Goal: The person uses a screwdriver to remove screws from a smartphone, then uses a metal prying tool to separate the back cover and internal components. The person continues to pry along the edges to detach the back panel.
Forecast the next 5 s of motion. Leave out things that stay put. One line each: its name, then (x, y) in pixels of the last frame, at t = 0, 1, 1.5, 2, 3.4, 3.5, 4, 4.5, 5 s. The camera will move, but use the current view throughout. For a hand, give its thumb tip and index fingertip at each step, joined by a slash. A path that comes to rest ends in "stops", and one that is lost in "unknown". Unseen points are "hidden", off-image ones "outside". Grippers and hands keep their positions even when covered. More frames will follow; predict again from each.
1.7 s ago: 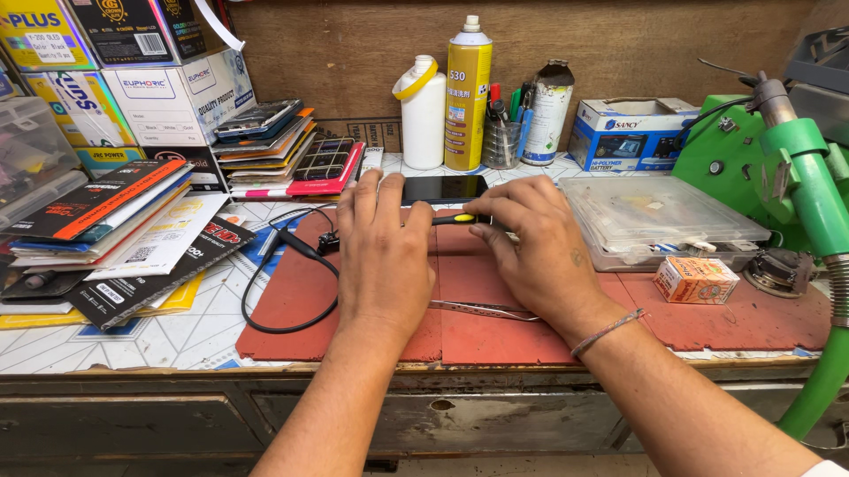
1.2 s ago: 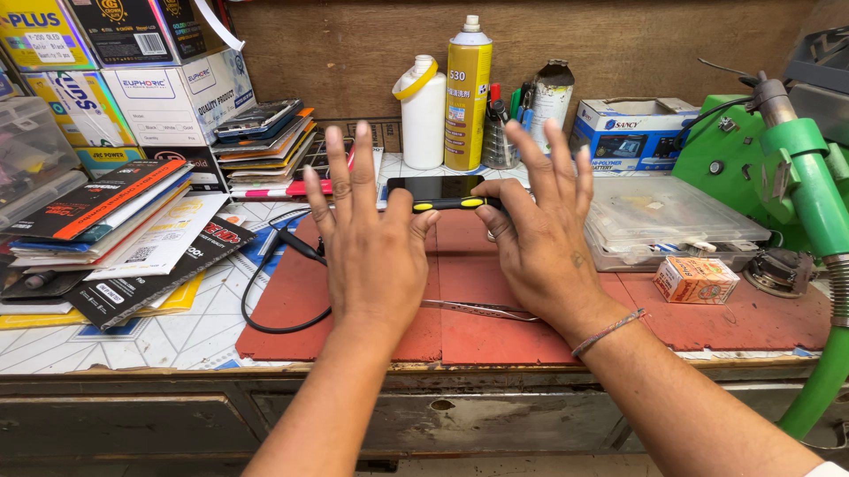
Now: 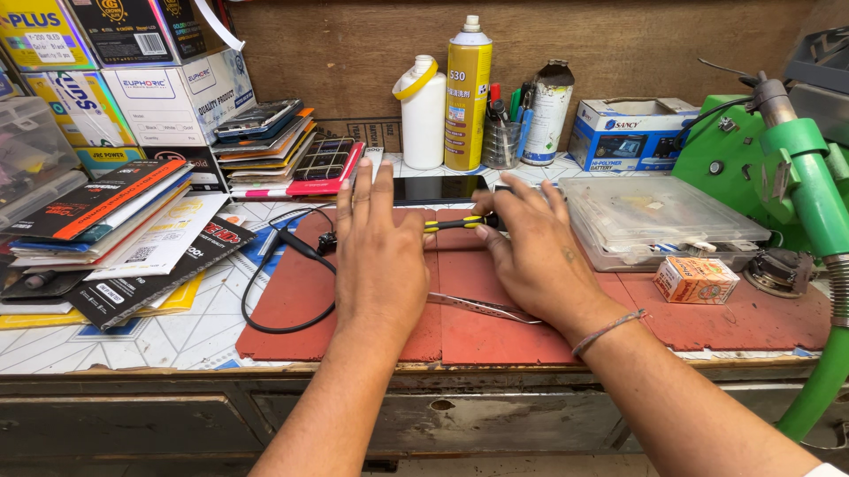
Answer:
black and yellow screwdriver: (451, 224) (579, 166) (528, 204) (554, 197) (510, 227) (521, 222) (569, 202) (566, 201) (518, 231)
metal tweezers: (483, 307) (512, 314) (482, 286) (400, 230) (385, 229) (388, 227) (375, 241) (360, 257) hidden
white smartphone: (496, 220) (496, 220) (496, 220) (511, 211) (455, 206) (461, 206) (482, 195) (477, 207) (443, 203)
left hand: (420, 232)/(414, 228) (511, 321)/(454, 294) (479, 301)/(453, 279) (396, 258)/(380, 221) (388, 259)/(366, 224) (389, 248)/(365, 199) (460, 248)/(431, 153) (499, 254)/(452, 169) (443, 207)/(447, 208)
right hand: (480, 230)/(480, 210) (559, 163)/(574, 162) (521, 210)/(531, 197) (478, 236)/(539, 212) (492, 216)/(498, 208) (499, 211)/(514, 208) (529, 180)/(526, 198) (533, 169)/(513, 185) (480, 218)/(500, 165)

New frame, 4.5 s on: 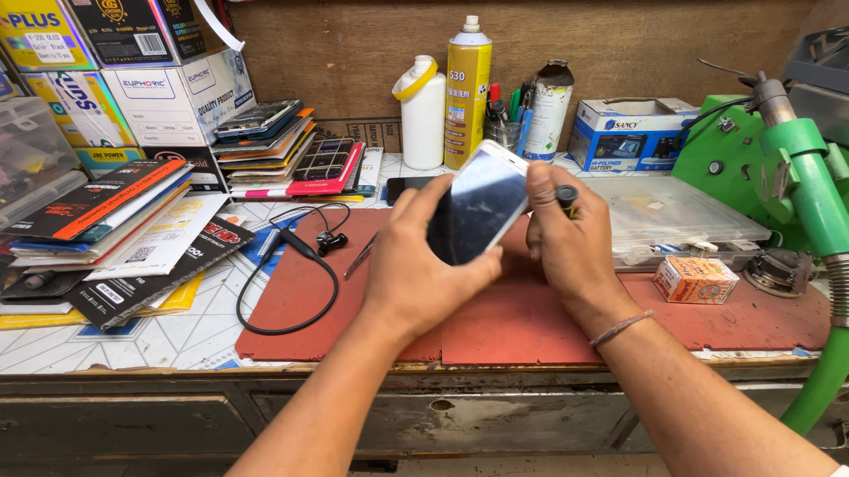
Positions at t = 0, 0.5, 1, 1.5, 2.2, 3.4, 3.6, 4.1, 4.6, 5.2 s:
black and yellow screwdriver: (566, 200) (518, 230) (510, 250) stops
white smartphone: (475, 205) (440, 202) (426, 194) (432, 200) (424, 195) (429, 198) (426, 197) (430, 200) stops
left hand: (499, 253)/(452, 169) (443, 206)/(446, 207) (430, 190)/(449, 215) (444, 200)/(435, 205) (449, 204)/(425, 193) (445, 203)/(434, 198) (439, 201)/(437, 198) (437, 199)/(439, 210) (442, 196)/(432, 216) (451, 198)/(425, 210)
right hand: (533, 168)/(513, 185) (480, 217)/(500, 164) (470, 236)/(464, 202) (477, 248)/(459, 226) (475, 259)/(458, 242) (474, 258)/(457, 226) (472, 258)/(454, 217) (472, 260)/(459, 220) (470, 269)/(454, 217) (468, 272)/(453, 206)

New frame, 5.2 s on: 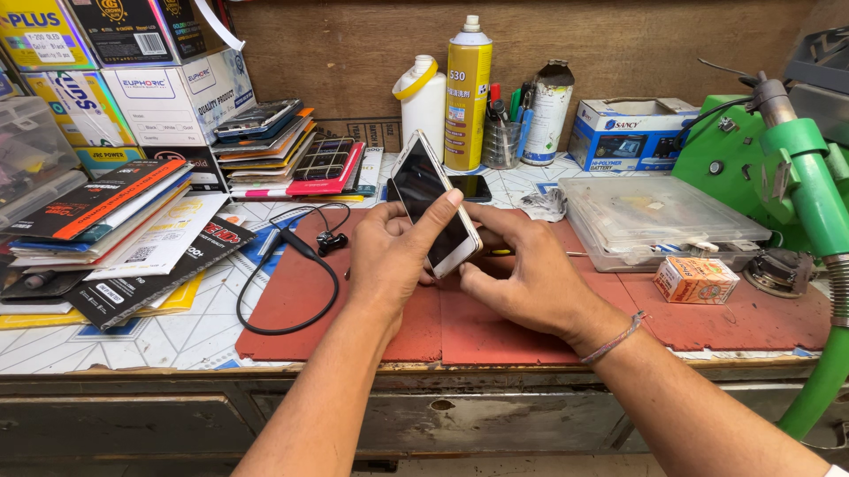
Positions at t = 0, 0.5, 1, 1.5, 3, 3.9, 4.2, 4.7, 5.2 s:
white smartphone: (435, 203) (443, 202) (449, 200) (453, 193) (466, 182) (462, 184) stops
left hand: (452, 198)/(425, 210) (425, 200)/(417, 207) (432, 238)/(440, 197) (449, 240)/(460, 197) (471, 248)/(458, 189) (476, 252)/(447, 181) (476, 257)/(448, 188) (474, 252)/(447, 193) (475, 258)/(449, 200)
right hand: (469, 272)/(454, 206) (478, 259)/(454, 201) (487, 238)/(452, 219) (484, 231)/(456, 211) (476, 229)/(463, 227) (479, 227)/(463, 226) (477, 229)/(463, 223) (473, 224)/(483, 203) (471, 232)/(477, 209)

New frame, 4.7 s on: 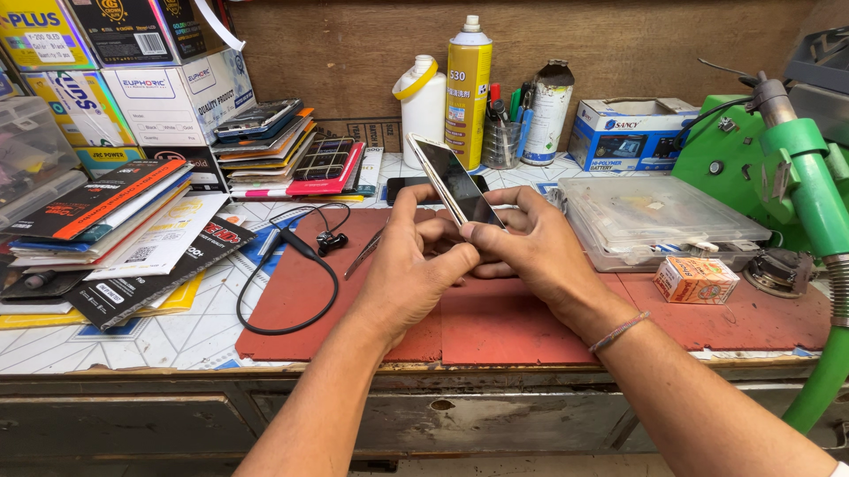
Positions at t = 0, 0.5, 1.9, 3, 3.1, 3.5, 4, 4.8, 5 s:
white smartphone: (456, 187) (458, 188) (448, 209) (434, 196) (436, 199) (446, 197) (430, 215) (457, 219) (463, 221)
gold phone back cover: (436, 187) (436, 190) (440, 238) (432, 281) stops
left hand: (473, 252)/(446, 194) (474, 259)/(448, 201) (418, 232)/(373, 198) (415, 210)/(416, 214) (416, 213)/(417, 215) (442, 218)/(437, 200) (428, 218)/(434, 208) (455, 234)/(458, 206) (461, 239)/(463, 210)
right hand: (472, 224)/(482, 203) (470, 233)/(477, 210) (497, 217)/(490, 210) (455, 269)/(478, 163) (456, 257)/(488, 158) (469, 234)/(474, 210) (446, 282)/(451, 228) (472, 219)/(485, 183) (480, 222)/(493, 189)

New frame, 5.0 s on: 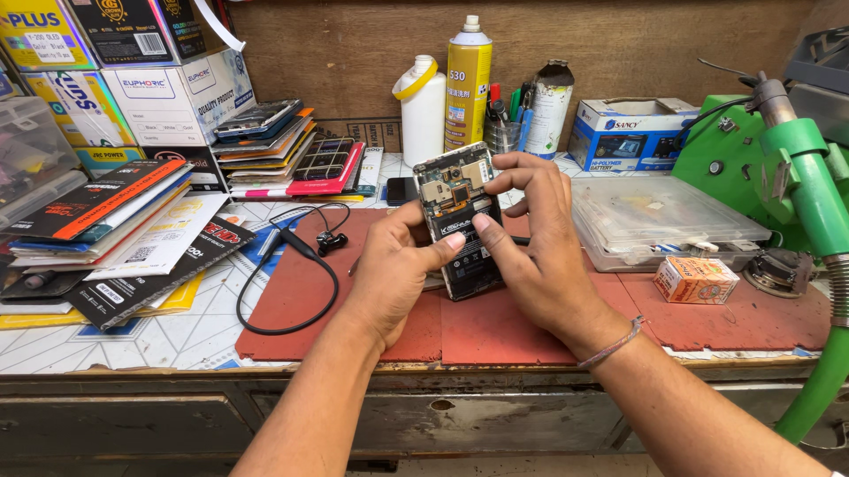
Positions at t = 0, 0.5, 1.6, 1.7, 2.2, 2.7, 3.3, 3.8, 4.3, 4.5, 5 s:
white smartphone: (464, 220) (467, 220) (473, 222) (473, 222) (478, 223) (478, 223) (444, 215) (471, 185) (486, 179) (488, 179) (456, 207)
gold phone back cover: (432, 280) (432, 280) (432, 280) (432, 280) (432, 280) (432, 280) (432, 280) (432, 280) (428, 238) (421, 234) (415, 261)
left hand: (462, 238)/(465, 209) (464, 241)/(468, 212) (469, 240)/(474, 213) (469, 241)/(473, 214) (471, 242)/(480, 217) (470, 242)/(477, 214) (420, 199)/(428, 197) (445, 218)/(398, 195) (482, 276)/(373, 217) (462, 268)/(386, 226) (417, 226)/(354, 172)
right hand: (482, 221)/(495, 188) (496, 207)/(518, 167) (504, 197)/(490, 192) (502, 200)/(490, 193) (509, 203)/(501, 204) (507, 202)/(501, 199) (452, 254)/(453, 211) (479, 214)/(482, 205) (492, 204)/(498, 195) (494, 203)/(499, 194) (471, 233)/(469, 214)

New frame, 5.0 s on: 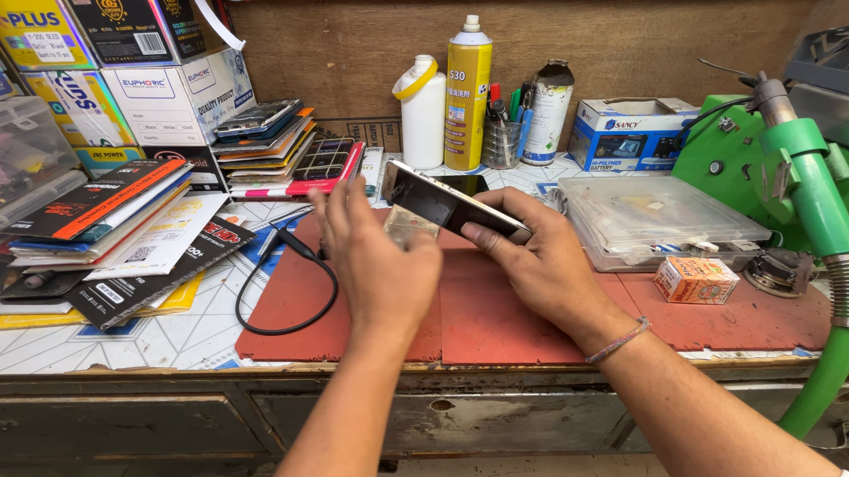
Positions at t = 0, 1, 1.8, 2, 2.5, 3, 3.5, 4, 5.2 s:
white smartphone: (455, 207) (448, 235) (448, 237) (446, 239) (443, 238) (442, 238) (442, 238) (442, 238) (439, 229)
left hand: (416, 226)/(352, 172) (419, 206)/(411, 215) (418, 209)/(408, 215) (419, 209)/(406, 213) (414, 210)/(403, 212) (413, 209)/(403, 211) (412, 209)/(402, 212) (411, 208)/(401, 212) (353, 186)/(380, 186)
right hand: (470, 233)/(468, 214) (463, 222)/(455, 228) (451, 217)/(467, 237) (446, 222)/(466, 238) (443, 219)/(465, 237) (442, 218)/(464, 236) (443, 219)/(465, 236) (441, 218)/(463, 235) (458, 235)/(457, 223)

